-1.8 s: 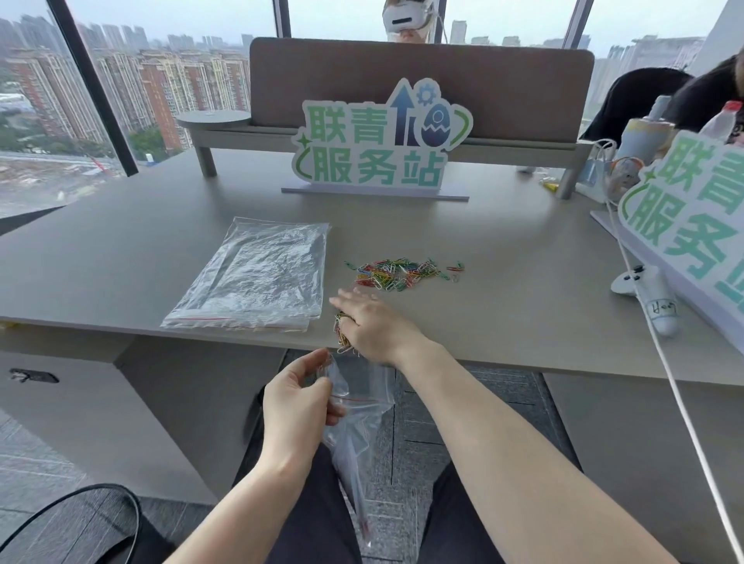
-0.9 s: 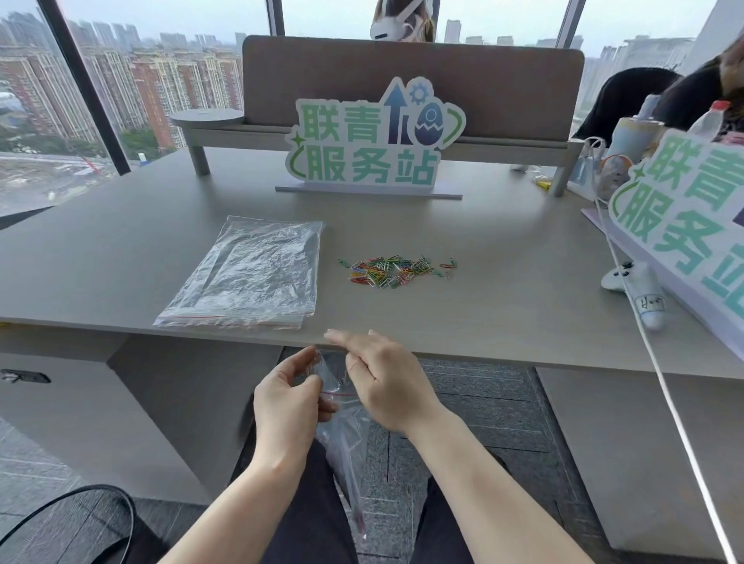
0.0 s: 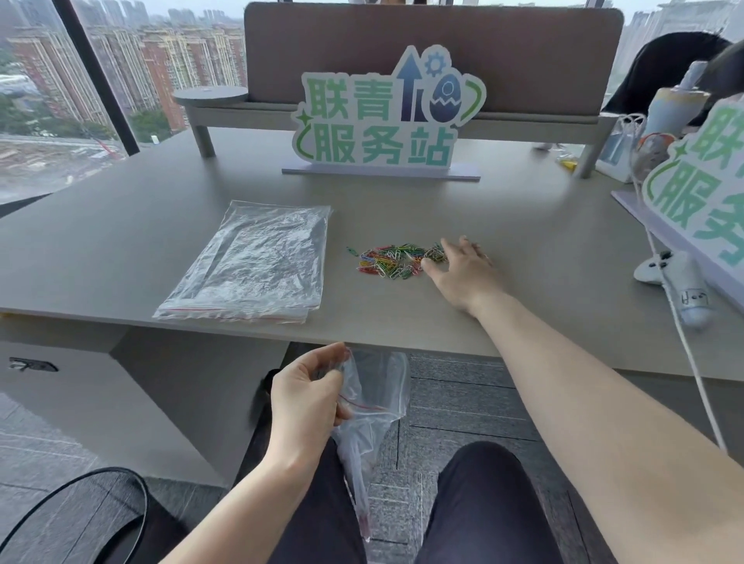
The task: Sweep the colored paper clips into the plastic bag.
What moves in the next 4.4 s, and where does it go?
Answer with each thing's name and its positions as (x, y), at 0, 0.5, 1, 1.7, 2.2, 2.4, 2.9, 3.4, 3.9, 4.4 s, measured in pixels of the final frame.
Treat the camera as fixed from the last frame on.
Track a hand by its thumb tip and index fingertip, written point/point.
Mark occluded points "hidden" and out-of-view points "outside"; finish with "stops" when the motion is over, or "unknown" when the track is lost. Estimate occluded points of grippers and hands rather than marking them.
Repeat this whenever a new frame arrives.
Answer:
colored paper clips: (398, 261) (390, 261) (385, 272) (383, 287) (373, 291) (370, 298) (368, 298) (367, 297) (380, 264) (376, 266)
clear zip bag: (369, 428) (369, 422) (373, 427) (376, 431) (371, 442) (366, 444) (367, 446) (366, 448) (364, 429) (353, 442)
left hand: (330, 380)/(346, 347) (333, 379)/(351, 348) (338, 383)/(350, 348) (342, 390)/(354, 347) (339, 391)/(351, 347) (337, 392)/(349, 347) (340, 391)/(350, 347) (334, 394)/(344, 349) (326, 392)/(337, 347) (317, 389)/(325, 346)
right hand: (425, 258)/(446, 237) (401, 266)/(417, 244) (374, 299)/(398, 267) (400, 310)/(403, 280) (378, 333)/(385, 296) (372, 343)/(377, 307) (371, 345)/(373, 305) (383, 340)/(370, 309) (342, 309)/(344, 282) (336, 338)/(331, 308)

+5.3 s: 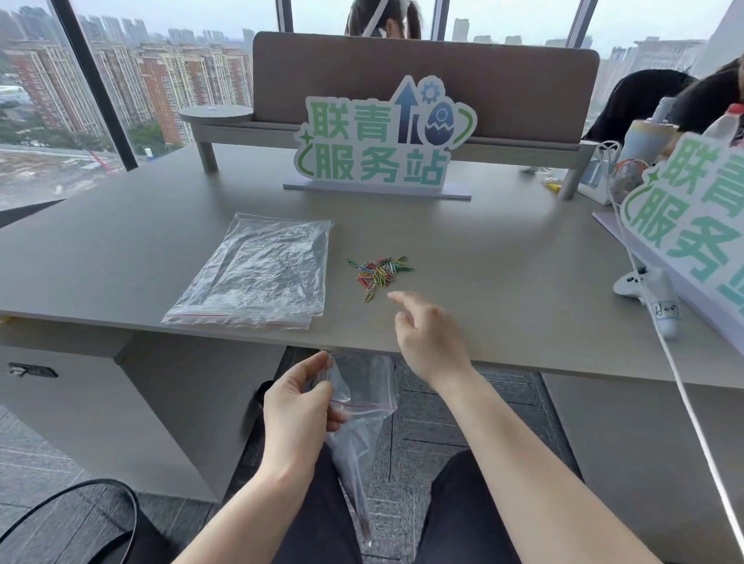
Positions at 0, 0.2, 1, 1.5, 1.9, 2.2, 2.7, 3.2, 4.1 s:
colored paper clips: (380, 274) (377, 274) (367, 289) (359, 305) (344, 325) (343, 340) (386, 266) (382, 264) (355, 274)
clear zip bag: (358, 433) (360, 431) (359, 429) (360, 433) (359, 438) (356, 440) (351, 446) (355, 431) (345, 419)
left hand: (320, 396)/(329, 354) (323, 396)/(331, 354) (328, 390)/(338, 350) (327, 392)/(339, 353) (325, 389)/(336, 351) (322, 390)/(338, 349) (323, 389)/(333, 350) (319, 385)/(328, 348) (312, 383)/(326, 346)
right hand: (403, 312)/(390, 289) (381, 299)/(387, 269) (346, 311)/(349, 282) (340, 308)/(344, 282) (345, 325)/(339, 306) (347, 341)/(338, 319) (363, 357)/(342, 339) (382, 290)/(389, 263) (339, 278)/(342, 258)

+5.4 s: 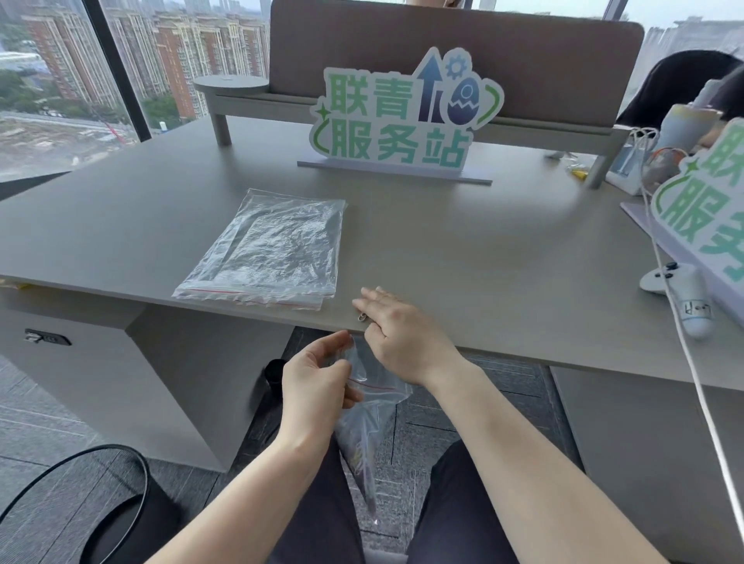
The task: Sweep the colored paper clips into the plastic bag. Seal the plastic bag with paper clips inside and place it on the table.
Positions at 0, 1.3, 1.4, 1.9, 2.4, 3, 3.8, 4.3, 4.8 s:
colored paper clips: (364, 316) (357, 478) (353, 480) (336, 458) (365, 366) (430, 252) (435, 252) (452, 246) (454, 239)
clear zip bag: (366, 424) (360, 428) (358, 428) (346, 379) (372, 249) (439, 154) (448, 177) (463, 176) (464, 167)
left hand: (338, 375)/(352, 335) (336, 368)/(345, 330) (337, 361)/(344, 324) (318, 280)/(320, 244) (283, 108)/(300, 52) (364, 21)/outside (387, 74)/(413, 50) (397, 93)/(390, 105) (397, 67)/(390, 72)
right hand: (372, 321)/(356, 295) (384, 345)/(362, 332) (374, 346)/(358, 343) (359, 320)/(372, 333) (424, 72)/(444, 126) outside/(505, 24) (500, 47)/(500, 74) (524, 53)/(520, 67) (536, 58)/(532, 65)

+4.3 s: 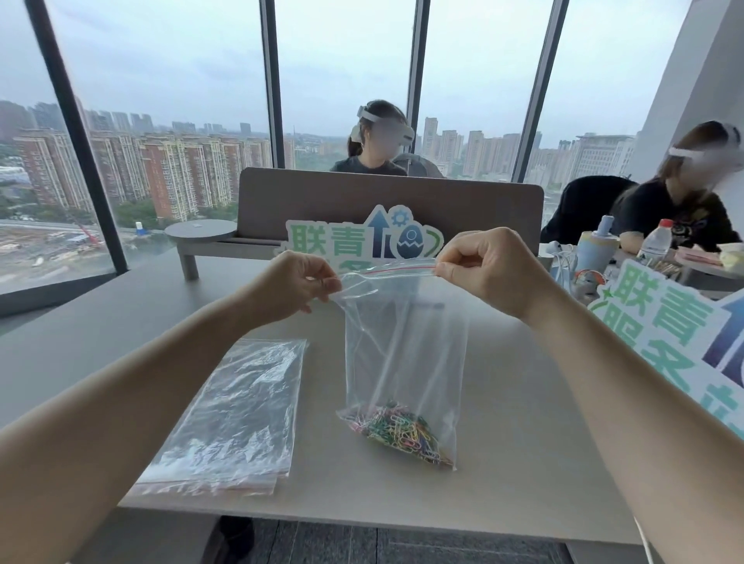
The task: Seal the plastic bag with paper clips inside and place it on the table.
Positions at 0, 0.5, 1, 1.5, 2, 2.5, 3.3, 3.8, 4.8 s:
colored paper clips: (399, 431) (399, 428) (388, 420) (381, 423) (381, 428) stops
left hand: (340, 284)/(335, 292) (337, 272)/(332, 275) (338, 267)/(333, 264) (339, 267)/(336, 254) (344, 274)/(342, 258) (345, 276)/(339, 282) (342, 277)/(341, 285) (339, 277)/(340, 285) (329, 280)/(329, 289)
right hand: (439, 265)/(438, 275) (450, 264)/(447, 271) (456, 264)/(454, 269) (418, 265)/(417, 247) (344, 263)/(345, 267) (350, 273)/(350, 280) (359, 272)/(366, 283) (418, 281)/(420, 291) (468, 297)/(469, 304)

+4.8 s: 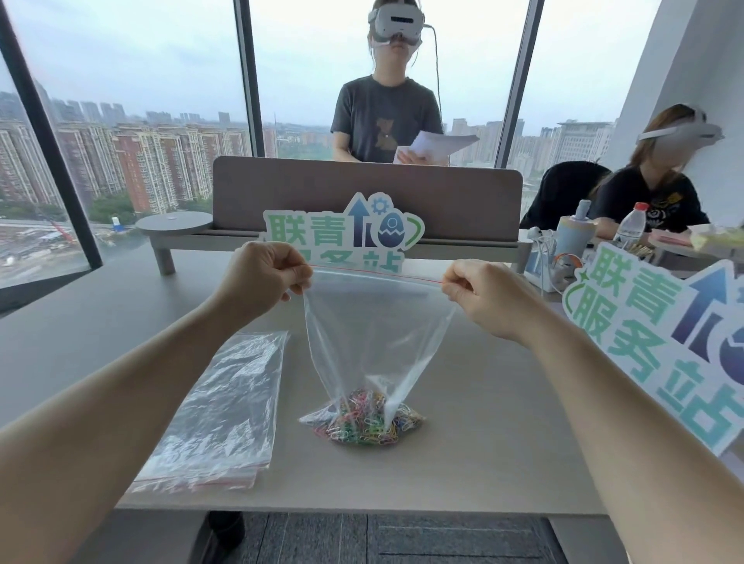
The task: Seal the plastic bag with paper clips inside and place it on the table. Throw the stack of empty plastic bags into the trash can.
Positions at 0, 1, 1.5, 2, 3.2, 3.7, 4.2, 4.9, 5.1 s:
clear zip bag: (372, 349) (370, 350) (397, 340) (397, 340) (397, 340) (397, 340) hidden hidden hidden
stack of empty plastic bags: (221, 413) (221, 413) (221, 413) (221, 413) (104, 426) outside outside outside outside
left hand: (304, 270)/(304, 279) (305, 267)/(305, 277) (238, 321)/(239, 332) (156, 426)/(146, 403) (56, 455)/(68, 414) outside outside outside outside
right hand: (445, 282)/(446, 289) (428, 267)/(430, 257) (289, 306)/(288, 301) (250, 399)/(256, 375) (186, 419)/(164, 416) outside outside outside outside

